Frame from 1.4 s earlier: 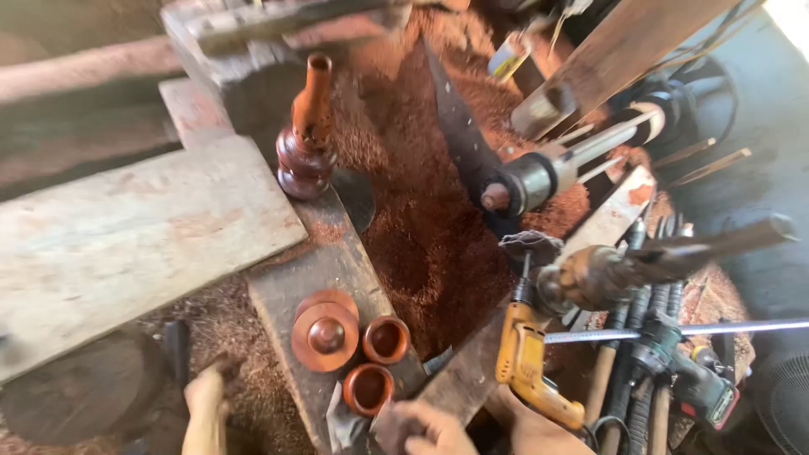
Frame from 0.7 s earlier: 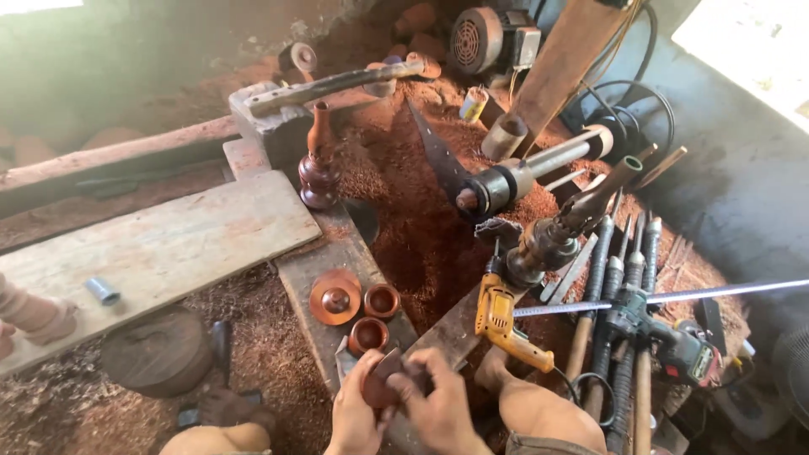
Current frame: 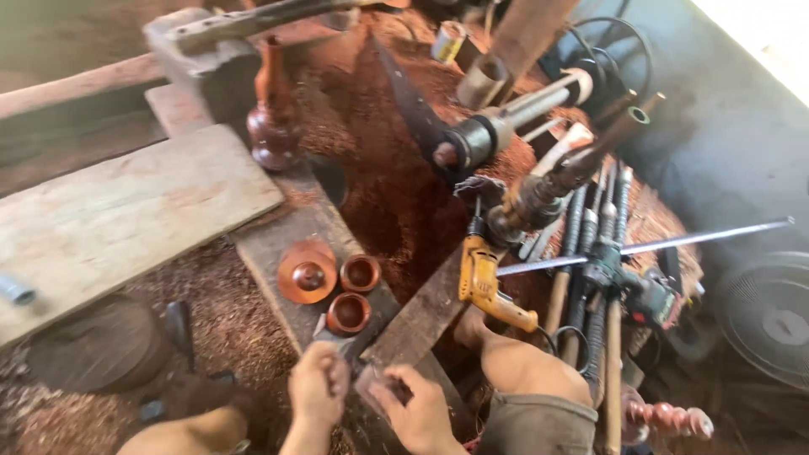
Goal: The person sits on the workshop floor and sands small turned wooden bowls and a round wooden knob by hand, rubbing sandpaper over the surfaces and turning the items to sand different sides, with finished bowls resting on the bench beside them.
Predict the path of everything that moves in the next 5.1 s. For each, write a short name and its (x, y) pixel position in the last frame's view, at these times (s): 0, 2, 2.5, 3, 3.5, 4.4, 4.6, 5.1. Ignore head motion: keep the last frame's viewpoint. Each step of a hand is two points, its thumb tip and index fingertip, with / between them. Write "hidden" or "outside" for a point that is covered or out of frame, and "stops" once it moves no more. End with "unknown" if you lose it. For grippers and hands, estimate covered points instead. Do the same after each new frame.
folded brown sandpaper: (378, 385) hidden hidden (344, 329) (372, 321) (414, 308) (408, 335) (376, 364)
small round wooden knob lid: hidden hidden (314, 325) (317, 332) (324, 336) (338, 343) (350, 342) (355, 344)

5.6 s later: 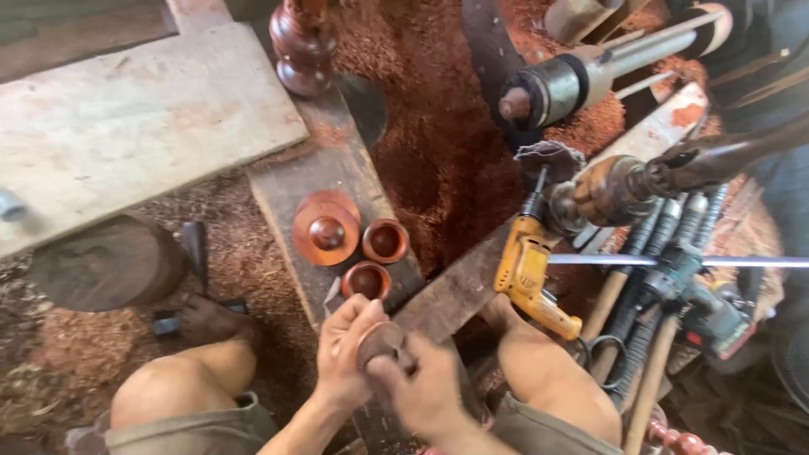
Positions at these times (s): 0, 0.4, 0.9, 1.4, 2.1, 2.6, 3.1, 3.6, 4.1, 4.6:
folded brown sandpaper: (393, 365) (392, 346) (369, 371) (455, 318) (393, 367) (395, 360) (392, 354) (403, 371) (394, 341) (388, 329)
small round wooden knob lid: (379, 346) (377, 342) (390, 347) (376, 360) (369, 347) (370, 351) (378, 349) (377, 358) (378, 347) (369, 330)
left hand: (377, 305)/(379, 317) (384, 306)/(394, 287) (396, 317)/(410, 302) (387, 321)/(398, 278) (373, 313)/(382, 290) (373, 325)/(388, 309) (375, 315)/(393, 297) (384, 308)/(407, 286) (370, 300)/(384, 323) (362, 294)/(371, 307)
right hand: (381, 330)/(401, 335) (383, 334)/(409, 327) (372, 347)/(428, 271) (453, 298)/(464, 282) (389, 346)/(388, 350) (372, 344)/(391, 353) (370, 339)/(389, 343) (400, 353)/(405, 345) (387, 325)/(393, 343) (377, 328)/(392, 347)

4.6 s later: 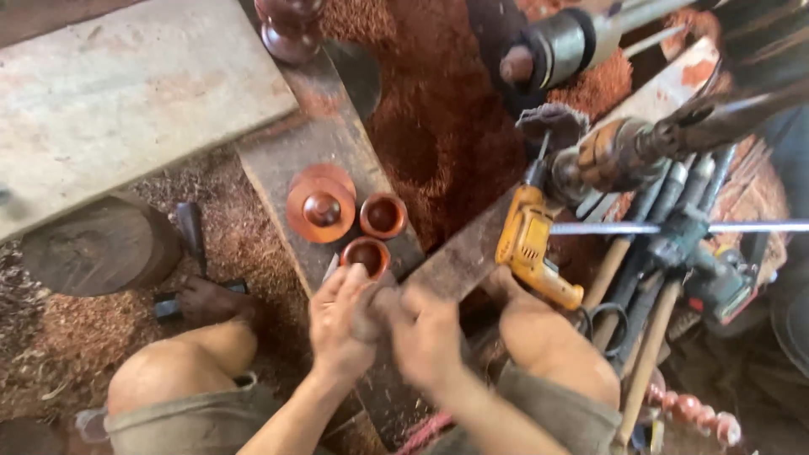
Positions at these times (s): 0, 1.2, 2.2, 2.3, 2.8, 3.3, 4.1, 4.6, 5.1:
folded brown sandpaper: (386, 311) (378, 325) (378, 342) (383, 309) (358, 340) (418, 327) (454, 243) (491, 287) (550, 276)
small round wooden knob lid: (367, 313) (366, 321) (368, 329) (362, 310) (361, 316) (346, 324) (367, 330) (405, 318) (434, 308)
left hand: (358, 277)/(368, 290) (359, 278)/(368, 295) (352, 277)/(363, 289) (349, 271)/(360, 284) (357, 275)/(356, 297) (344, 279)/(352, 293) (368, 289)/(363, 311) (422, 308)/(410, 314) (378, 249)/(371, 241)
right hand: (374, 311)/(390, 329) (365, 302)/(386, 318) (367, 308)/(400, 321) (353, 316)/(393, 325) (361, 318)/(390, 325) (391, 301)/(398, 318) (442, 245)/(458, 251) (501, 274)/(508, 245) (562, 280)/(570, 262)

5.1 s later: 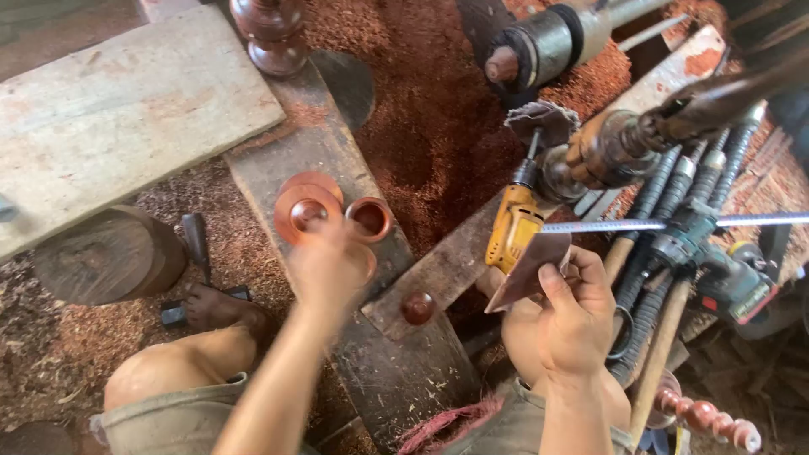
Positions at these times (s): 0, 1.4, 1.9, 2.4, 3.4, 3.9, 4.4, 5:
folded brown sandpaper: (527, 269) (371, 267) (378, 282) (383, 271) (365, 284) (370, 284) (417, 244) (394, 321)
small round wooden knob lid: (308, 216) (359, 270) (366, 276) (362, 276) (363, 276) (358, 278) (364, 282) (380, 289)
left hand: (359, 250)/(353, 243) (359, 238)/(362, 249) (363, 249)/(368, 260) (353, 242)/(359, 254) (366, 244)/(369, 262) (357, 247)/(360, 260) (354, 240)/(365, 261) (387, 249)/(401, 248)
right hand: (539, 273)/(547, 254) (359, 256)/(396, 210) (372, 260)/(387, 235) (381, 256)/(384, 242) (347, 269)/(391, 217) (376, 253)/(396, 235) (426, 263)/(412, 246) (393, 285)/(397, 288)

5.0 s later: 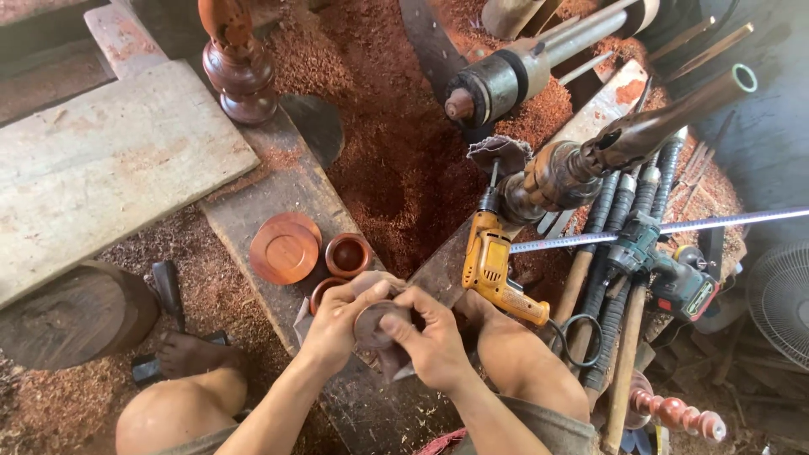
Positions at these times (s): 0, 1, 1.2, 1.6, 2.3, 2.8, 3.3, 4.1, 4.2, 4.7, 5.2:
folded brown sandpaper: (394, 354) (354, 306) (370, 298) (383, 302) (386, 331) (392, 311) (388, 322) (413, 317) (396, 312) (412, 324) (398, 321)
small round wooden knob lid: (378, 325) (437, 290) (410, 307) (417, 304) hidden hidden (421, 304) (427, 302) (422, 313) (434, 306) (429, 305)
left hand: (381, 286)/(394, 282) (356, 289)/(371, 271) (364, 280)/(363, 272) (373, 287)/(383, 297) (387, 314)/(385, 312) (392, 331)/(384, 274) (397, 324)/(399, 320) (419, 309)/(413, 317) (414, 304)/(407, 316) (423, 312)/(420, 310) (405, 303)/(406, 315)
right hand: (389, 319)/(394, 322) (445, 280)/(432, 259) (393, 305)/(392, 298) (391, 309)/(399, 299) (416, 302)/(402, 305) (394, 292)/(389, 295) (439, 285)/(429, 283) (443, 291)/(430, 296) (441, 292)/(429, 298) (460, 290)/(446, 294) (459, 302)/(451, 291)

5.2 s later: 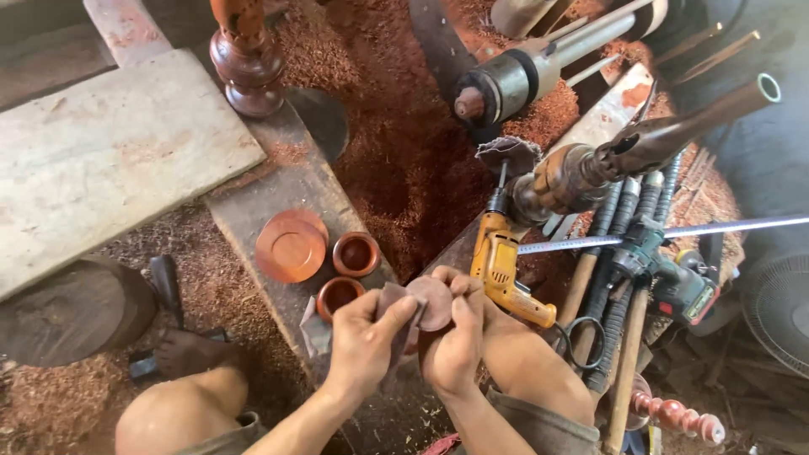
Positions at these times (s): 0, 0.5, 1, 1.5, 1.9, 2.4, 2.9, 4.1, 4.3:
folded brown sandpaper: (398, 318) (397, 311) (407, 319) (411, 320) (398, 312) (382, 319) (396, 306) (372, 296) (380, 321)
small round wooden knob lid: (430, 303) (418, 302) (423, 301) (427, 301) (423, 317) (430, 310) (420, 316) (428, 309) (411, 315)
left hand: (405, 301)/(406, 313) (413, 303)/(411, 292) (414, 303)/(406, 306) (420, 308)/(415, 310) (418, 306)/(413, 312) (391, 300)/(391, 306) (417, 307)/(412, 306) (380, 276)/(383, 282) (380, 291)/(389, 302)
right hand: (461, 300)/(452, 289) (440, 276)/(415, 286) (452, 281)/(429, 298) (458, 282)/(434, 299) (445, 294)/(429, 308) (467, 287)/(435, 296) (448, 294)/(422, 305) (458, 289)/(430, 293) (405, 312)/(402, 300)

